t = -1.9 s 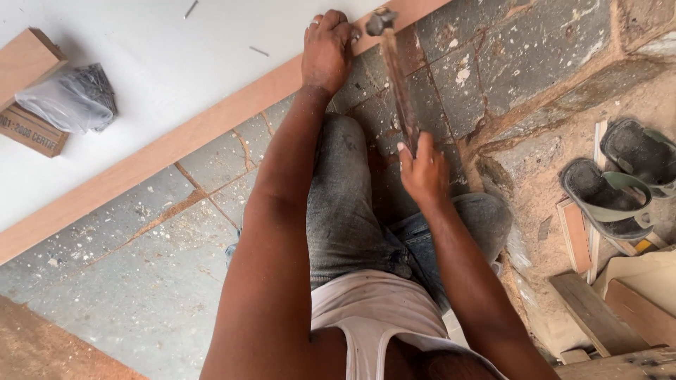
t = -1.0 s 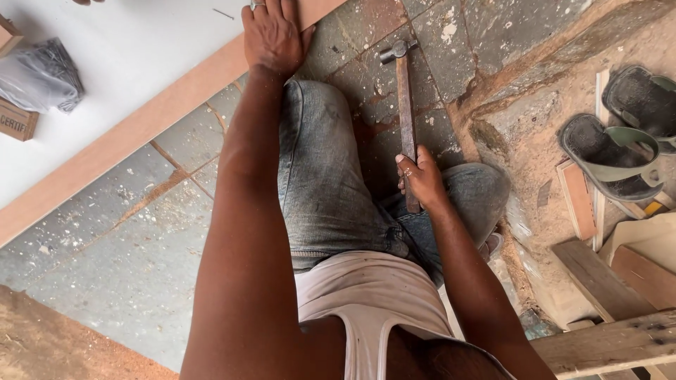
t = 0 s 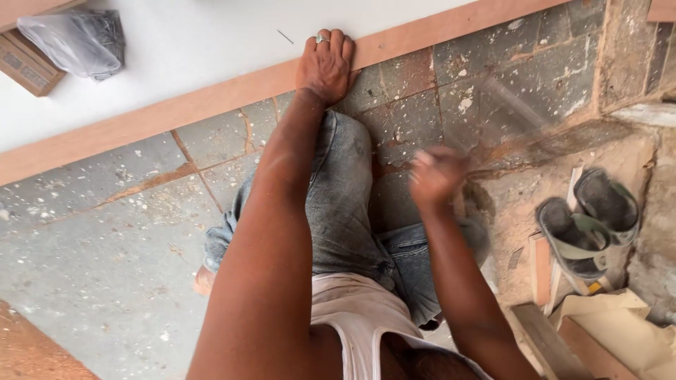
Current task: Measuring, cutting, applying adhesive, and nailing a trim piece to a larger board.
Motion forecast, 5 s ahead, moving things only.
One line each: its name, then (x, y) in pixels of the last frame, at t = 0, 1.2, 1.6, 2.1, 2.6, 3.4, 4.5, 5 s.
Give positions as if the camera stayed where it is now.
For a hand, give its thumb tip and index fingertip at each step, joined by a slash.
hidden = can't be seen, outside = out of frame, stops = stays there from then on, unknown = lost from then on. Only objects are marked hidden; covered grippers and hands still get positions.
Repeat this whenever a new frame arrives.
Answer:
wooden-handled hammer: (507, 111) (466, 86) (426, 101) (416, 88) (429, 113) (519, 185) (534, 201) (507, 224)
left hand: (356, 72)/(340, 41) (356, 73)/(347, 47) (358, 71)/(344, 41) (358, 71)/(344, 40) (355, 82)/(347, 52) (358, 82)/(388, 49) (223, 12)/outside (207, 7)/(209, 8)
right hand: (433, 158)/(447, 154) (431, 156)/(447, 156) (417, 156)/(434, 150) (410, 154)/(426, 149) (417, 179)/(440, 169) (510, 219)/(531, 215) (520, 239)/(536, 239) (494, 245)/(515, 254)

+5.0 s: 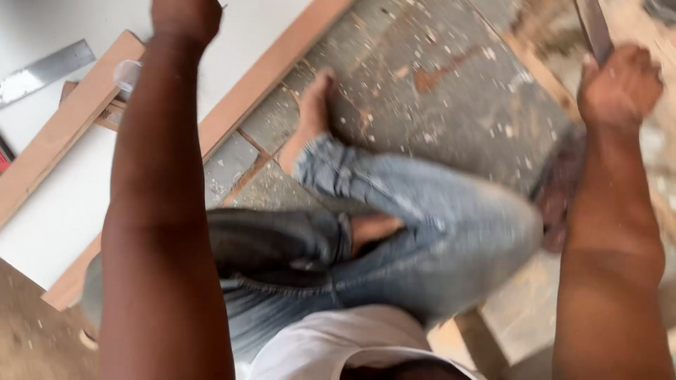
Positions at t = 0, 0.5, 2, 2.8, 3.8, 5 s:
wooden-handled hammer: (595, 30) (528, 162) (318, 78) (339, 113) (335, 67) (418, 52)
right hand: (596, 63)/(632, 55) (495, 143)/(508, 125) (325, 135)/(338, 117) (334, 154)/(340, 148) (344, 118)/(360, 111) (342, 92)/(355, 91)

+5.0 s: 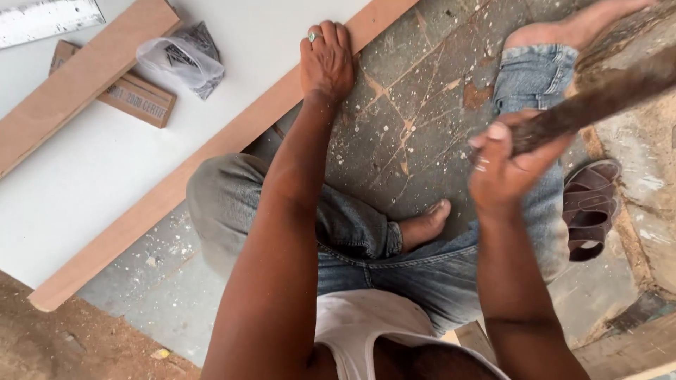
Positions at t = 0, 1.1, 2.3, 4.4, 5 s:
wooden-handled hammer: (597, 103) (413, 144) (391, 133) (404, 126) (439, 106)
left hand: (357, 55)/(333, 27) (288, 3)/outside (301, 76)/(303, 77) (303, 107)/(271, 85) (302, 111)/(271, 89)
right hand: (470, 120)/(483, 121) (410, 192)/(413, 185) (394, 195)/(405, 190) (408, 190)/(418, 175) (433, 167)/(447, 148)

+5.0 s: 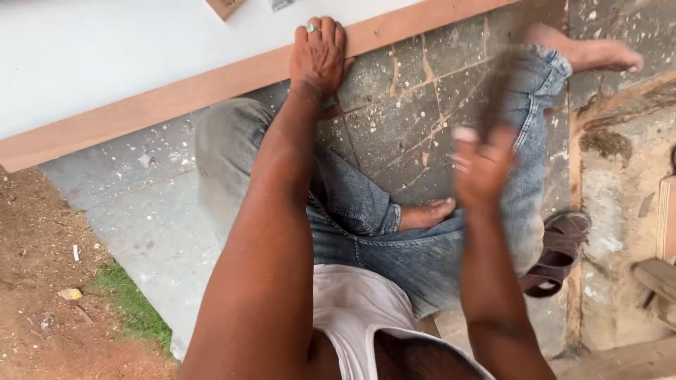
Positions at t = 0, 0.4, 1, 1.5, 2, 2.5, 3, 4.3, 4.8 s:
wooden-handled hammer: (499, 84) (449, 78) (509, 73) (419, 98) (410, 81) (431, 105) (374, 118) (334, 111) (413, 89)
left hand: (353, 59)/(333, 25) (353, 57)/(334, 20) (354, 59)/(336, 22) (354, 52)/(332, 18) outside (251, 54)/(253, 43) (248, 56)/(250, 55) (261, 77)/(235, 56) unknown
right hand: (471, 142)/(488, 129) (429, 143)/(449, 135) (454, 138)/(474, 134) (409, 153)/(421, 148) (404, 138)/(408, 132) (418, 136)/(419, 134) (368, 166)/(373, 162) (342, 164)/(355, 157) (375, 159)/(390, 145)

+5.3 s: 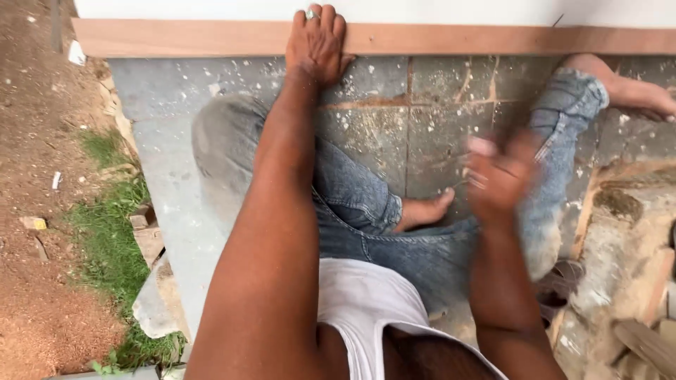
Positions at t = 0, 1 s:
wooden-handled hammer: (533, 90) (559, 100)
right hand: (446, 141)/(466, 141) (470, 154)/(489, 146)

